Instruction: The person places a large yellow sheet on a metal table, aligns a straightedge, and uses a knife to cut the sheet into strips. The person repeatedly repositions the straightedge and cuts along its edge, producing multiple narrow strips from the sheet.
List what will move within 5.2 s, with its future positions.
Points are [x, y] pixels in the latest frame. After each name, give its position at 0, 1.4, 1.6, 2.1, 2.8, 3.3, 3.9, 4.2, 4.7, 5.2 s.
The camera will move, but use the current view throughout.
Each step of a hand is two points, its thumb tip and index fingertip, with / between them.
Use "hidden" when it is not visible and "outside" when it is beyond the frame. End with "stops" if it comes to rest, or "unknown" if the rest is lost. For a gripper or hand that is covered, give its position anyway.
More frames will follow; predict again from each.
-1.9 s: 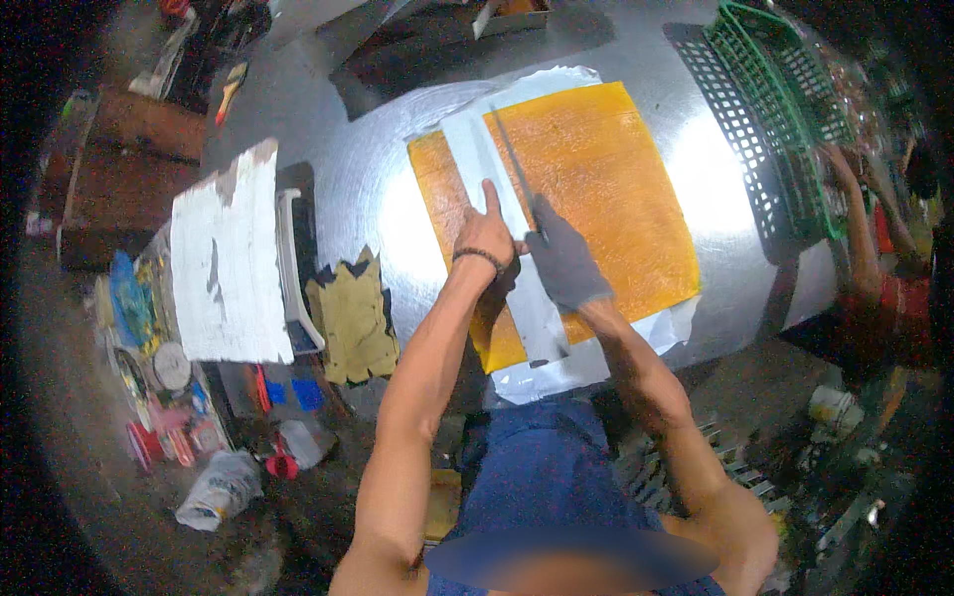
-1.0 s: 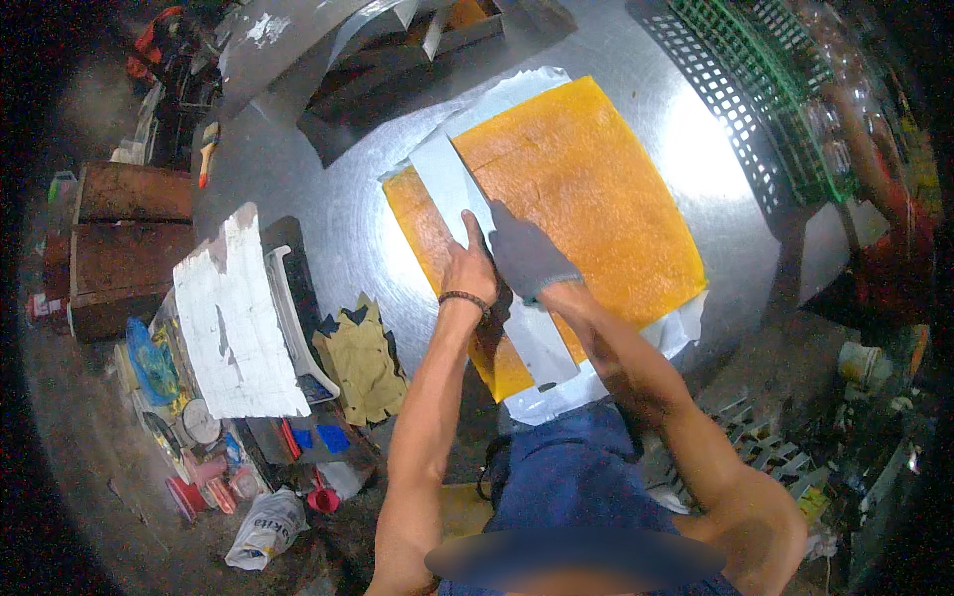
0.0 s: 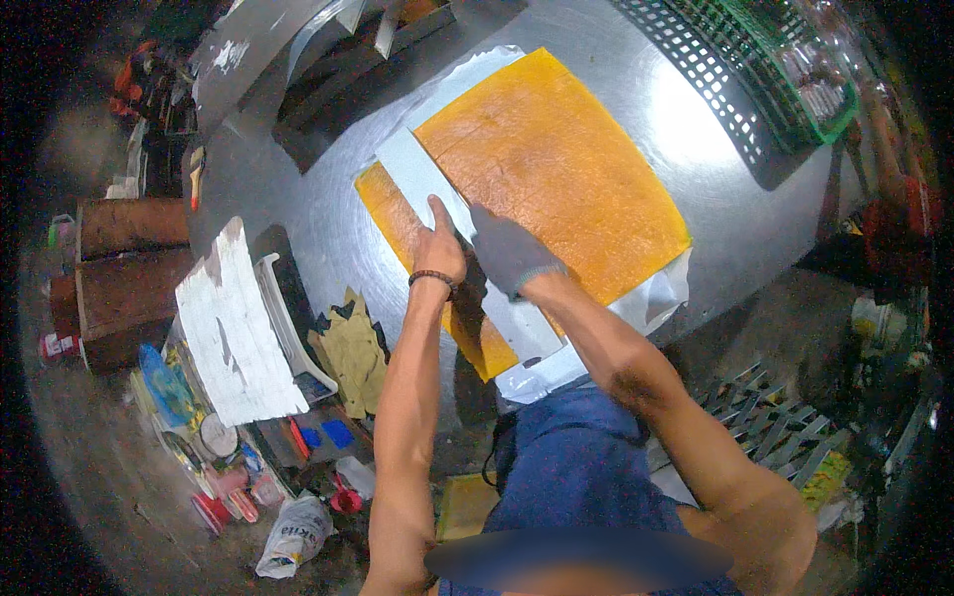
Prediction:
long metal straightedge: [465, 247] [456, 253] [459, 249] [458, 249] [454, 250] [455, 242] [467, 240] [467, 243] [507, 207] [510, 208]
large kitchen knife: [456, 191] [507, 267] [533, 299] [532, 301] [576, 348] [606, 396] [570, 273] [546, 267] [609, 243] [610, 244]
left hand: [456, 249]/[427, 195] [467, 256]/[417, 196] [469, 255]/[414, 198] [467, 250]/[416, 192] [460, 248]/[410, 191] [464, 239]/[412, 182] [490, 225]/[417, 188] [489, 225]/[416, 189] [537, 204]/[463, 169] [538, 202]/[467, 169]
right hand: [482, 241]/[487, 226] [532, 326]/[532, 302] [545, 339]/[543, 310] [556, 355]/[555, 323] [583, 383]/[578, 350] [621, 438]/[621, 414] [564, 338]/[573, 324] [549, 343]/[559, 326] [589, 313]/[601, 304] [593, 313]/[606, 306]

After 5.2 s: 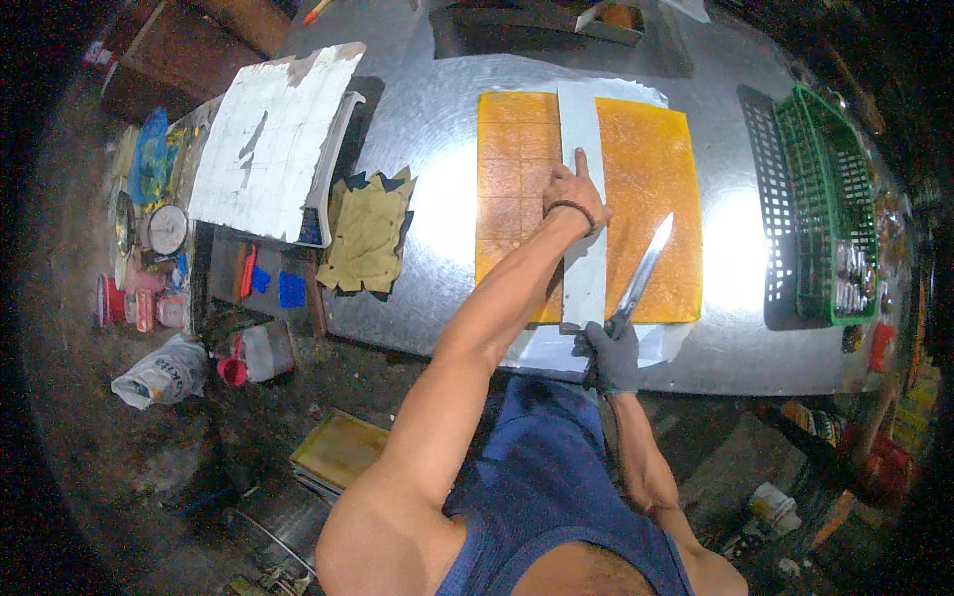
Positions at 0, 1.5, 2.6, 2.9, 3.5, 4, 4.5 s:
long metal straightedge: [584, 201] [590, 204] [574, 205] [571, 206] [567, 208] stops
large kitchen knife: [639, 280] [645, 283] [601, 135] [596, 133] [598, 128] [599, 149] [605, 189]
left hand: [606, 214]/[571, 152] [607, 218]/[577, 149] [571, 210]/[567, 151] [563, 205]/[566, 154] [560, 213]/[563, 155] [551, 202]/[559, 154] [560, 215]/[560, 150]
right hand: [592, 325]/[604, 327] [598, 325]/[602, 327] [594, 181]/[606, 163] [585, 169]/[598, 159] [593, 175]/[598, 164] [596, 193]/[598, 185] [604, 218]/[607, 209]

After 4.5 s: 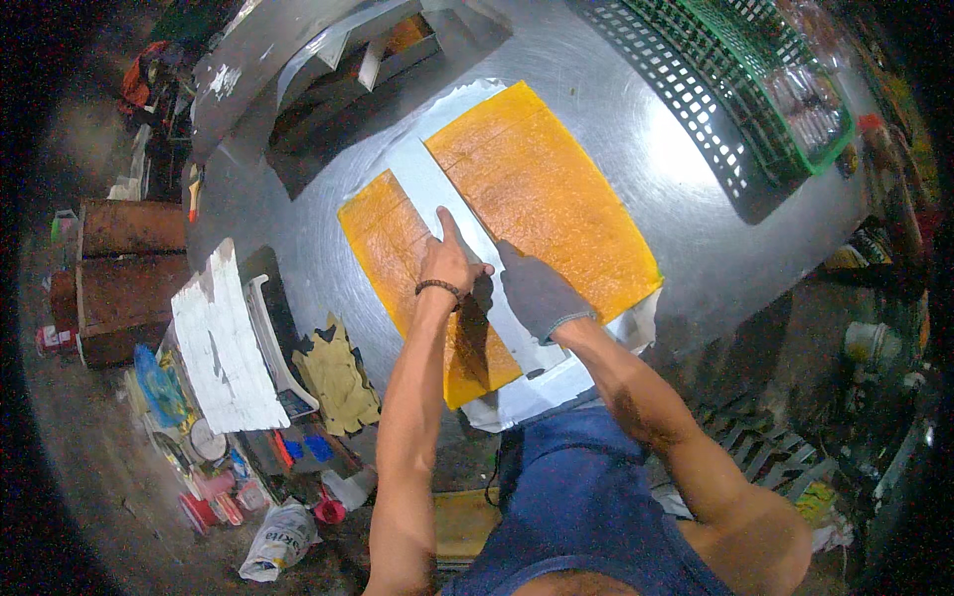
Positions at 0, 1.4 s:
large kitchen knife: [486, 228] [528, 294]
right hand: [501, 259]/[502, 243] [550, 347]/[544, 318]

